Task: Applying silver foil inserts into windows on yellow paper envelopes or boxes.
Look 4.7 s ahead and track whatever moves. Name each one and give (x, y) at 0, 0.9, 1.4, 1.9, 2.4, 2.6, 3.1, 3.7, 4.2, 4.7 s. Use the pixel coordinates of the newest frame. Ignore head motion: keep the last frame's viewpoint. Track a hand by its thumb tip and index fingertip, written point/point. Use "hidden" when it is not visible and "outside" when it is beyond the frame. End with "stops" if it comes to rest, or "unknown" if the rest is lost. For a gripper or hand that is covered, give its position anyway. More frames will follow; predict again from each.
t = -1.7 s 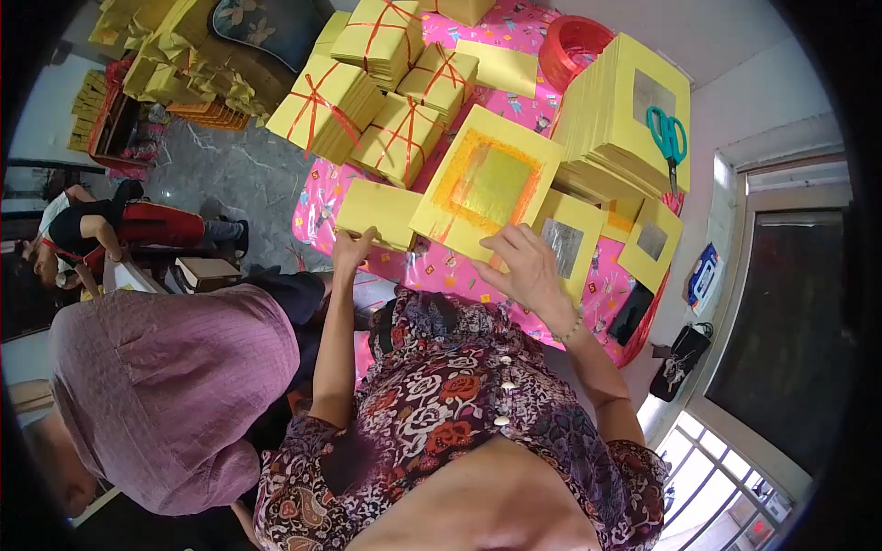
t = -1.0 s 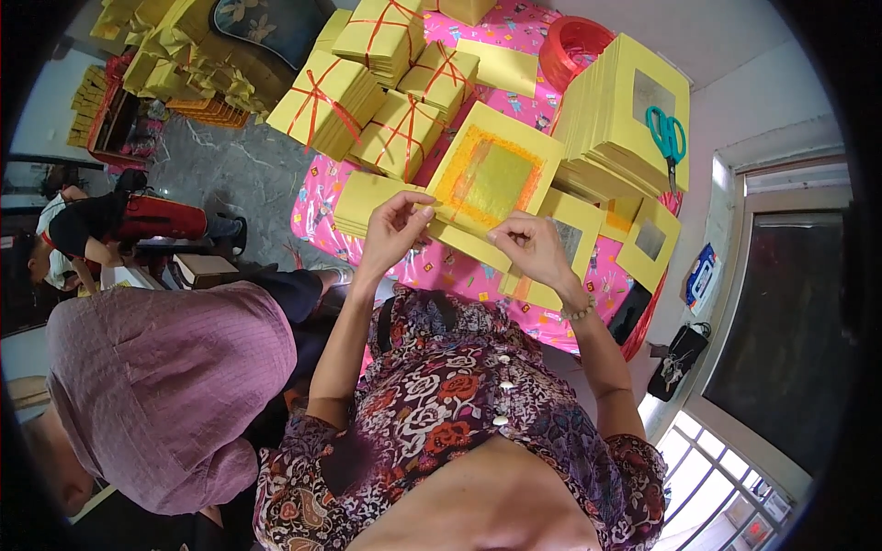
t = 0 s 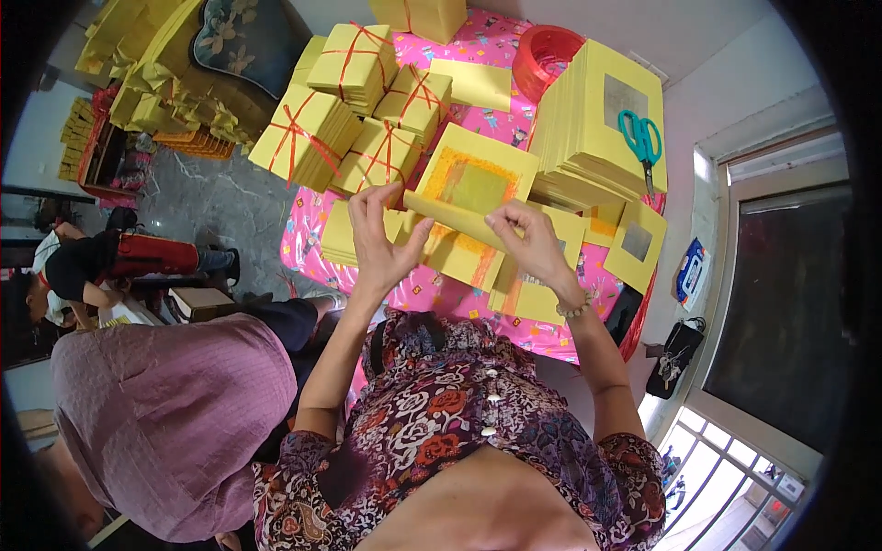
yellow paper with gold foil: (471, 190) (479, 165) (479, 165) (478, 165) (478, 162) (482, 160) (482, 163) (485, 162) (487, 162) (470, 162)
left hand: (427, 217)/(400, 189) (500, 226)/(501, 176) (500, 228)/(500, 177) (502, 230)/(498, 180) (500, 237)/(494, 179) (502, 239)/(492, 174) unknown
right hand: (488, 222)/(493, 226) (498, 138)/(497, 137) (493, 139)/(491, 138) (491, 141)/(490, 140) (496, 196)/(504, 189) (494, 204)/(504, 200) (484, 202)/(501, 200) (492, 207)/(505, 206) (490, 208)/(495, 188) (480, 210)/(483, 192)

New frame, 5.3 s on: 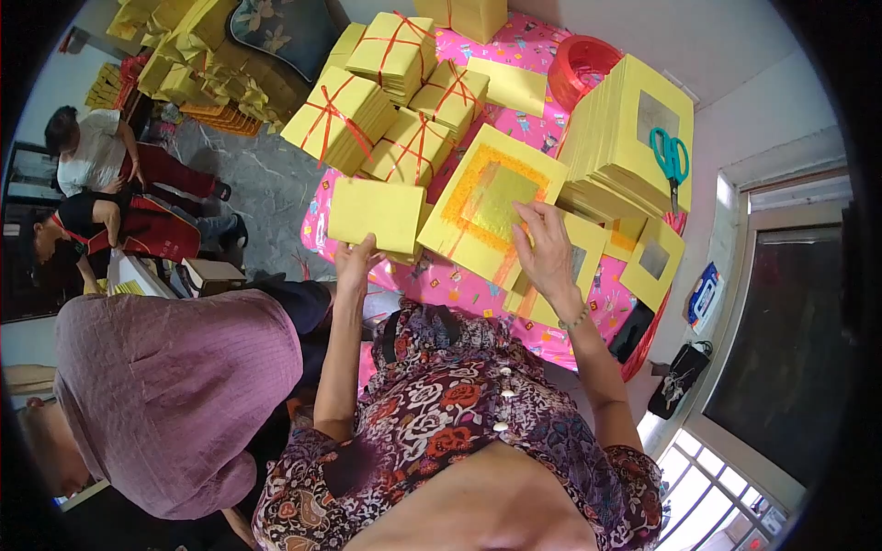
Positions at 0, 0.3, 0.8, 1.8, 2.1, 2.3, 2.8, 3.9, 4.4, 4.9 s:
yellow paper with gold foil: (493, 202) (493, 202) (493, 202) (498, 200) (499, 196) (500, 196) (500, 196) (500, 194) (505, 182) (508, 168)
left hand: (371, 232)/(363, 223) (384, 236)/(374, 230) (385, 235)/(359, 233) (443, 261)/(447, 237) (442, 246)/(445, 233) (442, 239)/(443, 232) (443, 238)/(441, 233) (442, 235)/(442, 232) (462, 226)/(456, 190) (524, 230)/(529, 180)
right hand: (518, 229)/(520, 204) (518, 234)/(518, 210) (518, 240)/(518, 217) (494, 272)/(500, 267) (498, 261)/(504, 262) (498, 259)/(503, 263) (497, 257)/(503, 264) (497, 255)/(504, 262) (537, 201)/(540, 207) (549, 146)/(551, 150)

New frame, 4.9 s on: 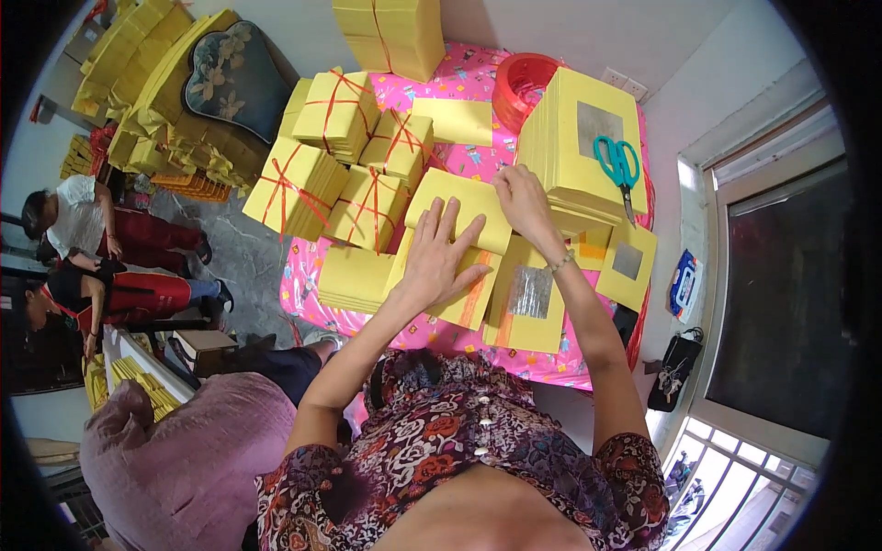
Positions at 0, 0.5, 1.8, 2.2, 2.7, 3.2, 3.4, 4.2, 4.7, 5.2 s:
yellow paper with gold foil: (462, 207) (464, 203) (465, 207) (471, 205) (476, 210) (471, 205) (471, 205) (457, 209) (341, 258) (356, 276)
right hand: (497, 177)/(500, 180) (476, 177)/(472, 174) (471, 184)/(472, 179) (480, 237)/(492, 232) (481, 246)/(494, 245) (469, 246)/(482, 242) (469, 247)/(481, 241) (472, 245)/(474, 231) (487, 271)/(483, 258) (488, 277)/(483, 267)

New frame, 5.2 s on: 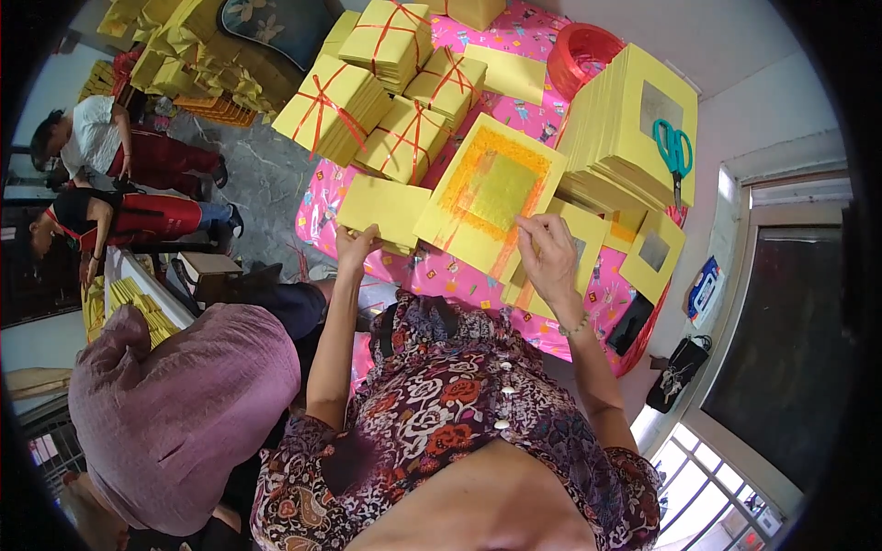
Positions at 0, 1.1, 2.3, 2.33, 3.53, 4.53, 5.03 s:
yellow paper with gold foil: (492, 193) (492, 193) (497, 186) (497, 186) (506, 157) stops
left hand: (374, 224)/(363, 216) (408, 219)/(402, 209) (439, 231)/(439, 229) (439, 231)/(439, 229) (521, 224)/(528, 176) (523, 225)/(528, 176) unknown
right hand: (524, 233)/(521, 221) (487, 274)/(493, 255) (494, 252)/(499, 254) (494, 251)/(499, 254) (544, 132)/(550, 135) (522, 130)/(516, 131) (521, 131)/(517, 129)

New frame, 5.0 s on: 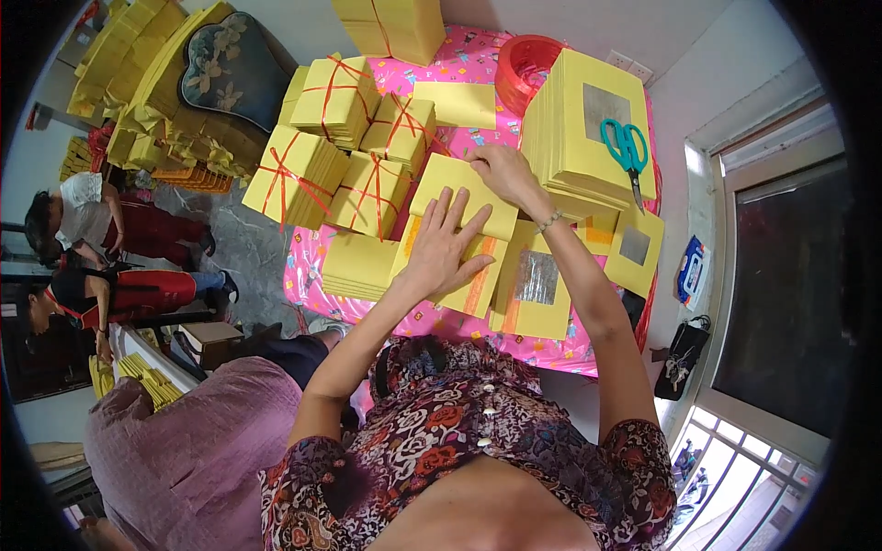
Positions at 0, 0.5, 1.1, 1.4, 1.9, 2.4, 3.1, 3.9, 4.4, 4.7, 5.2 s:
yellow paper with gold foil: (466, 193) (465, 191) (467, 191) (471, 192) (473, 190) (472, 194) (470, 193) (468, 193) (428, 199) (336, 244) (353, 265)
right hand: (475, 162)/(472, 161) (475, 164)/(472, 162) (483, 205)/(486, 197) (489, 227)/(494, 221) (488, 230)/(497, 225) (491, 231)/(495, 228) (476, 225)/(479, 217) (478, 230)/(481, 219) (467, 239)/(463, 223) (472, 256)/(468, 236) (471, 263)/(467, 245)

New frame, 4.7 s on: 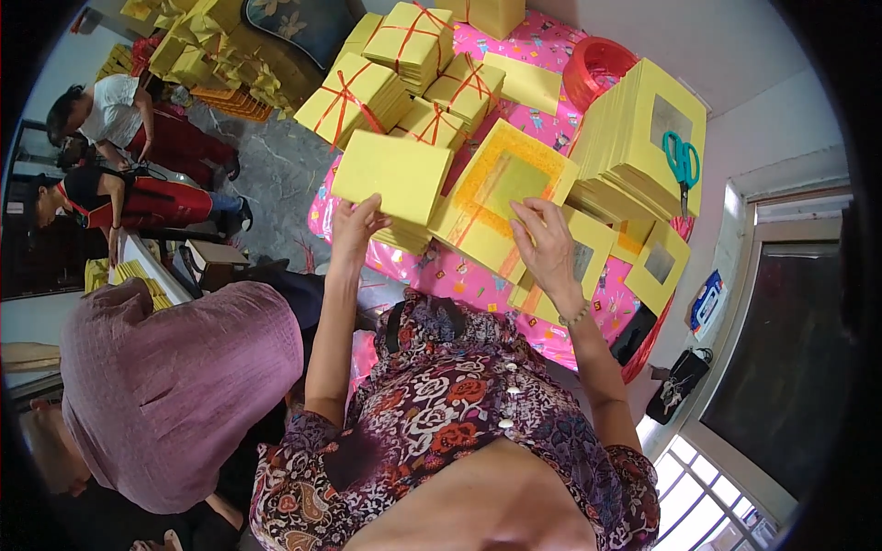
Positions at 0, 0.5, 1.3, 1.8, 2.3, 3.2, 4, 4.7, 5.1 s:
yellow paper with gold foil: (391, 175) (393, 207) (402, 203) stops
left hand: (378, 195)/(376, 189) (385, 219)/(383, 218) (383, 213)/(360, 213) (464, 263)/(464, 260) (517, 309)/(529, 290) (520, 285)/(528, 281) stops
right hand: (517, 226)/(517, 205) (513, 233)/(513, 214) (542, 234)/(543, 219) (567, 309)/(577, 289) (550, 320)/(558, 300) (557, 300)/(561, 301) stops

